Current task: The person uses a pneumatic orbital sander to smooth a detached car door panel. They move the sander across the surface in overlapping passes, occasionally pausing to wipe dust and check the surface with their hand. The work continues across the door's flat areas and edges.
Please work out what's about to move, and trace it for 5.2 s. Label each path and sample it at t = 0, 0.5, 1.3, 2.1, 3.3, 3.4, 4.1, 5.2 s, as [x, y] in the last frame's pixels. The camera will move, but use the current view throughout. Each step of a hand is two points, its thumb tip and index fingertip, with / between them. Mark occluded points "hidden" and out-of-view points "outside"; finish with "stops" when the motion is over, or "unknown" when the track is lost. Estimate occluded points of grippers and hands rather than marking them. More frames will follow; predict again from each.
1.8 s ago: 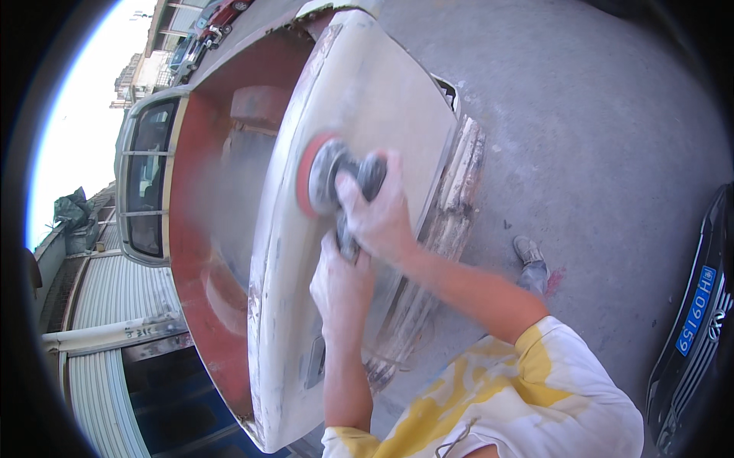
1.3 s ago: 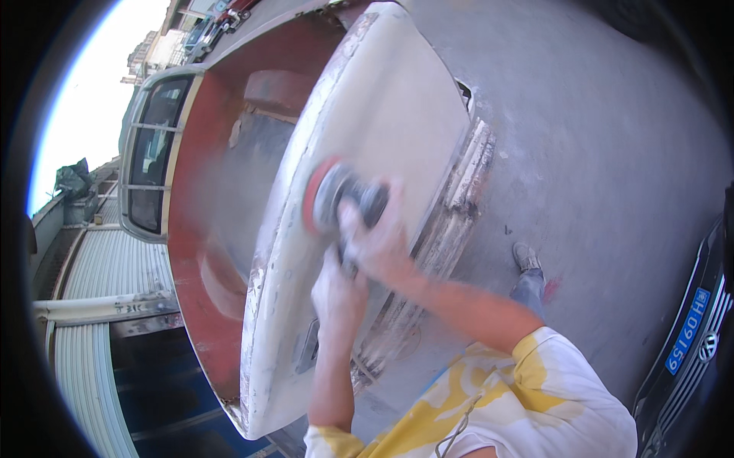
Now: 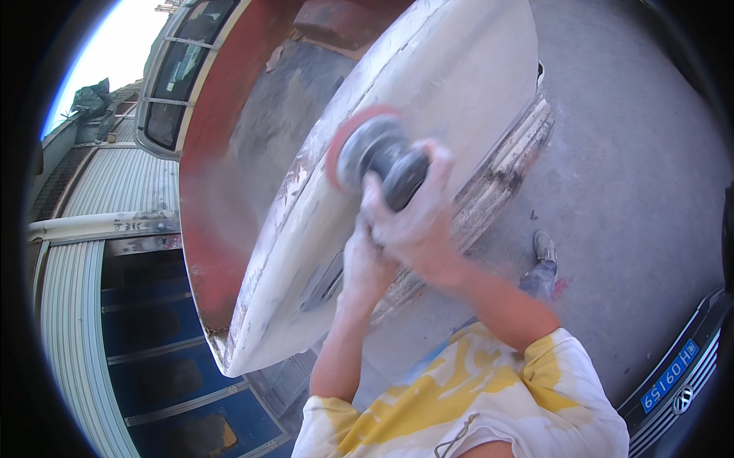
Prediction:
pneumatic orbital sander with red pad: [381, 158] [357, 193] [334, 236] [346, 206] [392, 144] [403, 129] [483, 31] [462, 71]
left hand: [396, 233]/[373, 203] [366, 252]/[350, 225] [335, 288]/[317, 269] [344, 274]/[320, 253] [387, 226]/[365, 202] [395, 214]/[372, 189] [485, 103]/[447, 93] [461, 146]/[435, 133]
right hand: [369, 184]/[418, 147] [345, 217]/[392, 178] [325, 263]/[361, 227] [343, 232]/[384, 193] [386, 175]/[428, 137] [398, 157]/[440, 123] [485, 37]/[516, 31] [461, 83]/[496, 65]

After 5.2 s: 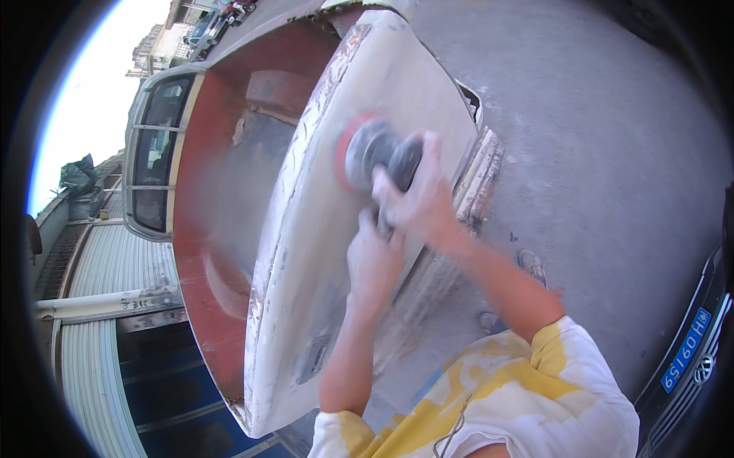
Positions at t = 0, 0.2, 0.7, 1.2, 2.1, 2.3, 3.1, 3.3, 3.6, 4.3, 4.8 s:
pneumatic orbital sander with red pad: [381, 156] [362, 202] [389, 179] [391, 165] [424, 71] [418, 119] [331, 294] [342, 255] [380, 142] [335, 259] [315, 343]
left hand: [397, 227]/[374, 217] [391, 249]/[367, 235] [405, 237]/[385, 230] [411, 232]/[390, 226] [439, 139]/[408, 139] [437, 171]/[408, 172] [360, 327]/[333, 309] [367, 303]/[344, 285] [402, 225]/[378, 214] [361, 312]/[339, 291] [328, 376]/[304, 361]
right hand: [375, 178]/[410, 142] [359, 214]/[395, 172] [384, 190]/[418, 160] [389, 184]/[425, 154] [421, 69]/[454, 59] [416, 117]/[448, 98] [328, 311]/[354, 273] [338, 277]/[368, 241] [370, 162]/[411, 129] [329, 288]/[358, 255] [307, 366]/[328, 338]

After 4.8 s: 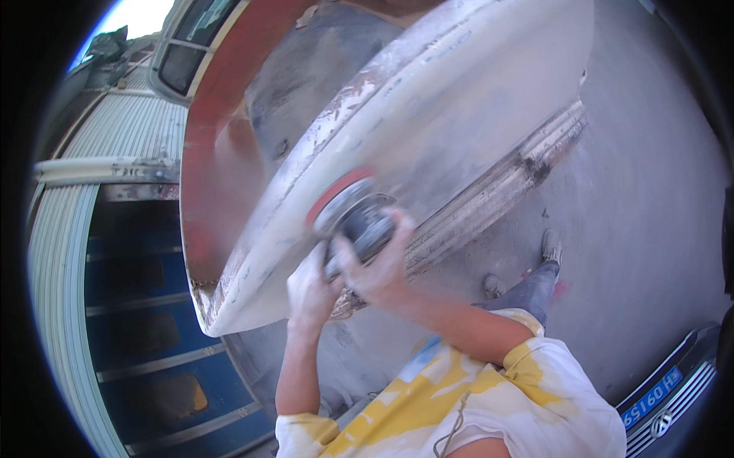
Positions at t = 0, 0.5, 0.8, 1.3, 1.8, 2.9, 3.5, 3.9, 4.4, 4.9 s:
pneumatic orbital sander with red pad: [354, 218] [387, 176] [358, 200] [454, 136] [461, 129] [514, 75] [430, 146] [397, 166] [403, 175] [471, 105]
left hand: [346, 271]/[323, 243] [366, 250]/[343, 217] [362, 254]/[334, 223] [457, 199]/[444, 180] [374, 269]/[367, 245] [364, 197]/[395, 134] [295, 256]/[314, 208] [293, 252]/[305, 215] [295, 250]/[305, 218] [302, 243]/[313, 214]
right hand: [337, 242]/[383, 210] [371, 205]/[416, 177] [354, 218]/[401, 186] [449, 159]/[489, 133] [444, 158]/[474, 131] [507, 81]/[541, 69] [413, 164]/[442, 143] [384, 190]/[411, 166] [391, 197]/[408, 175] [457, 125]/[486, 104]

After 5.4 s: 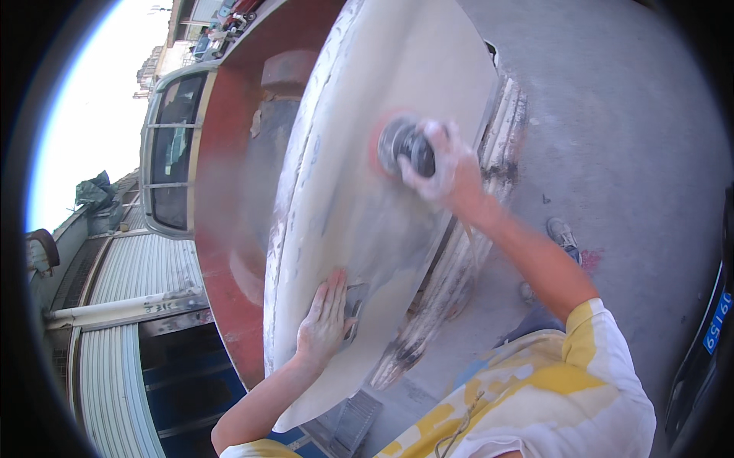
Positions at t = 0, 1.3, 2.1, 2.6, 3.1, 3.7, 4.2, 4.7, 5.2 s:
pneumatic orbital sander with red pad: [403, 145] [419, 58] [384, 49] [369, 100] [375, 82] [380, 87] [397, 76] [337, 286] [336, 248]
left hand: [350, 319]/[340, 279] [367, 193]/[363, 128] [382, 265]/[364, 222] [384, 207]/[352, 183] [383, 162]/[362, 144] [394, 152]/[378, 139] [409, 145]/[393, 137] [350, 348]/[331, 324] [343, 324]/[333, 302]
right hand: [404, 159]/[418, 126] [421, 76]/[437, 46] [382, 55]/[414, 42] [376, 94]/[402, 96] [377, 69]/[406, 75] [384, 79]/[412, 76] [400, 71]/[423, 69] [335, 292]/[358, 272] [332, 261]/[360, 241]

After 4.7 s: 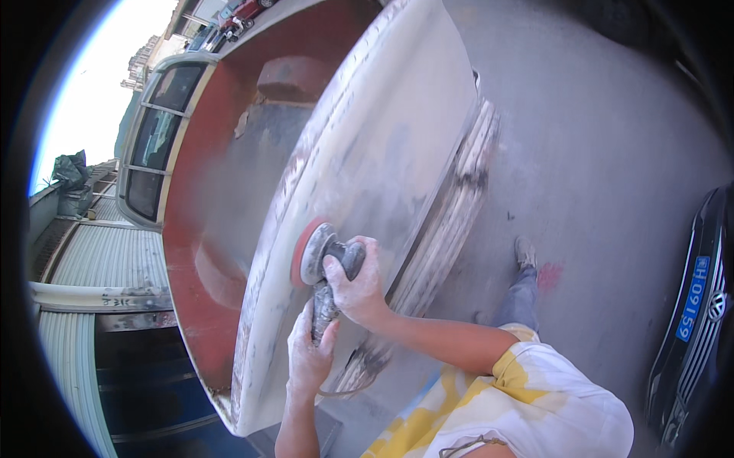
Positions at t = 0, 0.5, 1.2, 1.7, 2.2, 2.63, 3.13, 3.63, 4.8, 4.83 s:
pneumatic orbital sander with red pad: [327, 255] [334, 213] [331, 221] [335, 213] [313, 274] [316, 259] [311, 281] [303, 302] [362, 160] [372, 150]
left hand: [335, 324]/[315, 300] [331, 293]/[320, 273] [331, 299]/[322, 277] [331, 294]/[321, 276] [311, 342]/[297, 318] [313, 328]/[300, 306] [308, 343]/[295, 320] [302, 363]/[289, 341] [364, 241]/[352, 227] [376, 224]/[364, 211]
right hand: [327, 259]/[349, 243] [331, 221]/[357, 209] [327, 235]/[360, 213] [330, 225]/[362, 207] [307, 294]/[339, 268] [310, 278]/[343, 255] [304, 301]/[336, 275] [299, 322]/[329, 296] [360, 183]/[387, 162] [372, 163]/[396, 144]

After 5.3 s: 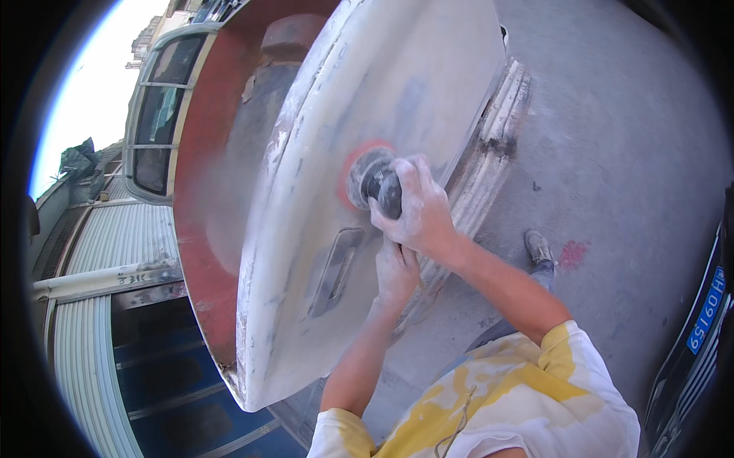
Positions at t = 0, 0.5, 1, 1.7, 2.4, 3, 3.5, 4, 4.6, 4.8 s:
pneumatic orbital sander with red pad: [374, 180] [382, 177] [432, 127] [486, 196] [511, 178] [513, 136] [504, 127] [472, 195] [470, 230] [465, 227]
left hand: [408, 239]/[400, 225] [404, 272]/[388, 246] [369, 221]/[363, 159] [313, 269]/[316, 209] [441, 22]/outside [426, 8]/outside [361, 126]/[371, 62] [312, 268]/[316, 210] [341, 222]/[345, 158] [323, 261]/[328, 205]
right hand: [376, 202]/[395, 163] [383, 197]/[400, 160] [432, 136]/[460, 107] [486, 200]/[510, 186] [512, 184]/[535, 165] [515, 144]/[536, 128] [505, 133]/[528, 119] [472, 201]/[501, 182] [468, 239]/[500, 222] [463, 235]/[495, 216]

